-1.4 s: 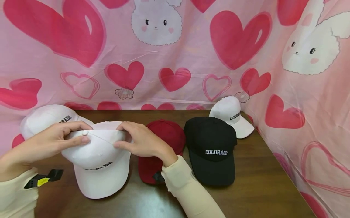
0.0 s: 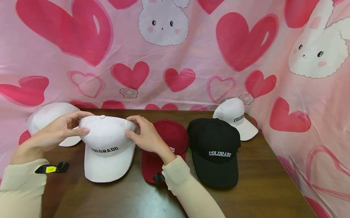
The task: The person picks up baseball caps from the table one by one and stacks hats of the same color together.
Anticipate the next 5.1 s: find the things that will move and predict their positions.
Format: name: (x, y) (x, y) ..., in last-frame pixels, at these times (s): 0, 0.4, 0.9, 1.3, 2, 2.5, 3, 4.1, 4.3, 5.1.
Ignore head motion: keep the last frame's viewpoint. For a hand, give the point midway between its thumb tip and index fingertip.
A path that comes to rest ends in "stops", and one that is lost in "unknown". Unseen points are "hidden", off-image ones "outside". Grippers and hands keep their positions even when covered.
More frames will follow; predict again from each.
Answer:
white COLORADO baseball cap: (54, 117) (54, 117) (54, 117) (54, 117) (54, 117) (54, 117) (54, 117) (54, 117) (58, 124) (59, 125)
left hand: (89, 124) (93, 123) (95, 124) (97, 125) (95, 128) (92, 124) (75, 112) (37, 115) (34, 116) (31, 123)
right hand: (125, 127) (126, 128) (123, 134) (122, 138) (122, 141) (122, 136) (125, 129) (120, 130) (118, 131) unknown

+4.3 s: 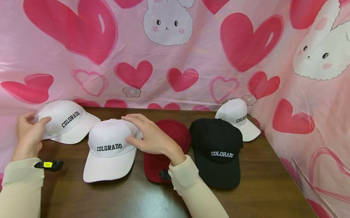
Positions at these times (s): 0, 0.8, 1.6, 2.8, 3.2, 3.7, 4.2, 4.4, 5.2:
white COLORADO baseball cap: (65, 122) (66, 122) (66, 121) (62, 105) (70, 112) (91, 133) (103, 144) (103, 146) (106, 144)
left hand: (39, 114) (35, 120) (44, 116) (33, 96) (38, 100) (62, 121) (76, 130) (77, 130) (85, 121)

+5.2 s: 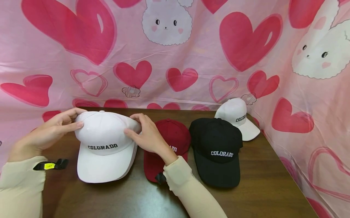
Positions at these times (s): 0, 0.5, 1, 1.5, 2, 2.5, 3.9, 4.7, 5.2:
left hand: (84, 121) (86, 122) (88, 125) (91, 126) (92, 127) (91, 125) (118, 109) (163, 125) (166, 127)
right hand: (126, 126) (126, 128) (124, 134) (124, 138) (125, 140) (125, 139) (255, 98) (265, 121) unknown

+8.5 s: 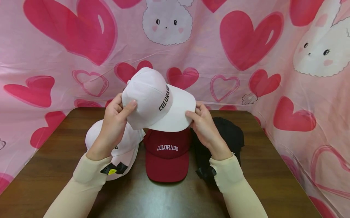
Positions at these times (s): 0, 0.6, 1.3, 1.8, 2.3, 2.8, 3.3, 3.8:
white COLORADO baseball cap: (156, 102) (148, 120) (144, 147) (135, 148) (122, 146) (105, 147) (105, 147) hidden
left hand: (134, 97) (129, 106) (124, 129) (113, 126) (101, 121) (86, 121) (89, 122) unknown
right hand: (188, 106) (181, 109) (168, 125) (160, 133) (146, 128) (128, 126) (126, 128) unknown

